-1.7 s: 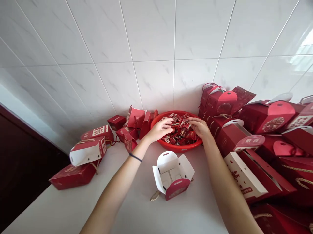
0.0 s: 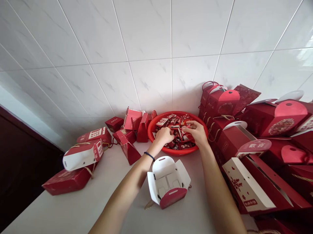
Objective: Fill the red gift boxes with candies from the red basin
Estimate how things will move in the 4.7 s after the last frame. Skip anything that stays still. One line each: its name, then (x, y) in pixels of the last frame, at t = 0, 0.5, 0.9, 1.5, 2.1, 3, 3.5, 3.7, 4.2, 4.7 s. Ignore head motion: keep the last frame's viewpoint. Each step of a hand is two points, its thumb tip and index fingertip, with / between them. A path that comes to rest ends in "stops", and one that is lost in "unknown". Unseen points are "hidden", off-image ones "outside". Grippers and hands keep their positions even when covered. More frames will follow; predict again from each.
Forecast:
small red gift box with rope handle: (169, 185) (169, 185) (169, 185) (169, 185) (169, 185) (169, 185) (169, 185) (170, 191) stops
handful of red wrapped candies: (187, 129) (191, 128) (188, 129) (190, 128) (193, 127) (190, 127) (167, 168) (163, 173) (163, 203) (163, 203)
red wrapped candy packet: hidden hidden hidden hidden (171, 135) (168, 154) (163, 196) (163, 196) (163, 196) hidden
left hand: (172, 137)/(172, 138) (175, 127)/(175, 123) (173, 121)/(175, 121) (166, 136)/(171, 136) (173, 138)/(173, 137) (175, 144)/(174, 144) (158, 171)/(163, 166) (154, 173)/(160, 168) (153, 176)/(158, 170) (158, 179)/(163, 158)
right hand: (182, 128)/(184, 125) (188, 123)/(189, 124) (185, 124)/(187, 124) (188, 121)/(190, 121) (187, 122)/(189, 121) (185, 121)/(183, 118) (165, 161)/(167, 164) (166, 169)/(164, 175) (173, 166)/(166, 162) (177, 198)/(178, 173)

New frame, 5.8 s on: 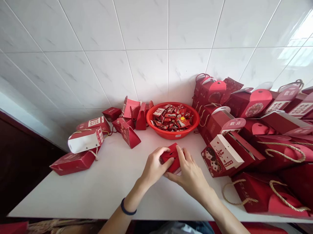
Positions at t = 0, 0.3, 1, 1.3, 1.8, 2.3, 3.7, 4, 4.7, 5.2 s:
small red gift box with rope handle: (171, 160) (191, 150) (221, 86) (223, 87) (219, 95) (220, 98) (220, 101) stops
left hand: (171, 157)/(172, 151) (170, 160)/(173, 145) (172, 170)/(177, 171) (177, 174)/(181, 175) (175, 176)/(180, 178) (175, 177)/(179, 179) (208, 161)/(205, 141) unknown
right hand: (168, 170)/(173, 147) (191, 159)/(191, 132) (216, 88)/(222, 83) (218, 88)/(228, 81) (211, 98)/(223, 90) (214, 97)/(223, 97) (213, 97)/(220, 88) (215, 107)/(224, 107) (227, 130)/(225, 128) (216, 121)/(220, 120)

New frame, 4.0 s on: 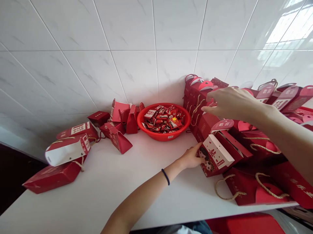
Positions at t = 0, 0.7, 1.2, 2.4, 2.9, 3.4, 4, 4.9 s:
red gift box with white printed label: (68, 150) (68, 150) (68, 150) (66, 151) (67, 149) (119, 160) (156, 158) (159, 157)
right hand: (203, 107)/(212, 107) (216, 129)/(214, 127) (206, 121)/(209, 119) (197, 99)/(205, 94) (164, 106)/(166, 99) (125, 147)/(118, 139) (159, 154)/(161, 143) (167, 110)/(169, 109)

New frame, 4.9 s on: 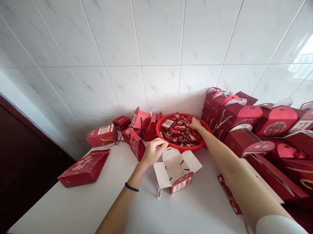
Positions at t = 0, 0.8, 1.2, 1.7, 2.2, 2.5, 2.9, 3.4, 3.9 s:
handful of red and orange candy packets: hidden (187, 121) (190, 129) (193, 130) (199, 124) (202, 125) (202, 125) (203, 125) (206, 125)
left hand: (167, 142)/(169, 146) (179, 118)/(181, 122) (186, 127)/(185, 121) (186, 123)/(185, 119) (173, 133)/(179, 129) (175, 135)/(180, 126) (181, 135)/(178, 135) (175, 127)/(177, 124) (188, 127)/(188, 123)
right hand: (186, 120)/(188, 120) (189, 123)/(190, 119) (192, 123)/(189, 119) (192, 121)/(192, 122) (196, 121)/(199, 119) (199, 121)/(200, 121) (200, 121)/(202, 120) (200, 122)/(203, 120) (202, 122)/(206, 121)

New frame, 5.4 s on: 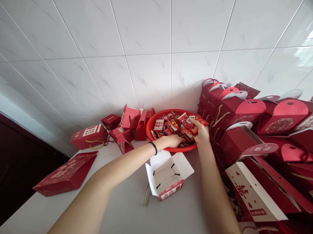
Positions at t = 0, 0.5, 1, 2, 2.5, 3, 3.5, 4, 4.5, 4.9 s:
handful of red and orange candy packets: (196, 124) (197, 124) (196, 124) (196, 127) (186, 147) (172, 159) (170, 162) (163, 181) stops
small red wrapped candy: hidden hidden (173, 131) (162, 139) (161, 189) (161, 189) hidden hidden hidden hidden
left hand: (181, 143)/(185, 145) (177, 142)/(181, 136) (170, 131)/(173, 120) (161, 134)/(168, 126) (153, 173)/(157, 158) (150, 177)/(158, 158) (150, 176)/(162, 158) (150, 177)/(162, 156) (150, 179)/(161, 156) (149, 183)/(160, 158)
right hand: (190, 119)/(193, 118) (190, 119)/(194, 117) (190, 119)/(193, 117) (189, 122)/(192, 120) (174, 156)/(174, 146) (162, 176)/(162, 162) (159, 155)/(165, 153) (166, 172)/(164, 173) (169, 173)/(164, 175) (178, 174)/(183, 156)

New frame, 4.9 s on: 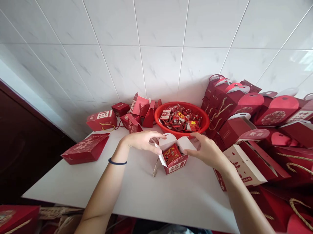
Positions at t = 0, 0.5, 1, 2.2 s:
red gift box with white printed label: (173, 157) (172, 160) (176, 163) (182, 166)
left hand: (162, 154)/(169, 138) (170, 154)/(171, 132) (173, 156)/(175, 153) (187, 149)/(193, 142)
right hand: (184, 149)/(188, 138) (178, 166)/(176, 152) (182, 158)/(179, 152) (185, 156)/(185, 152)

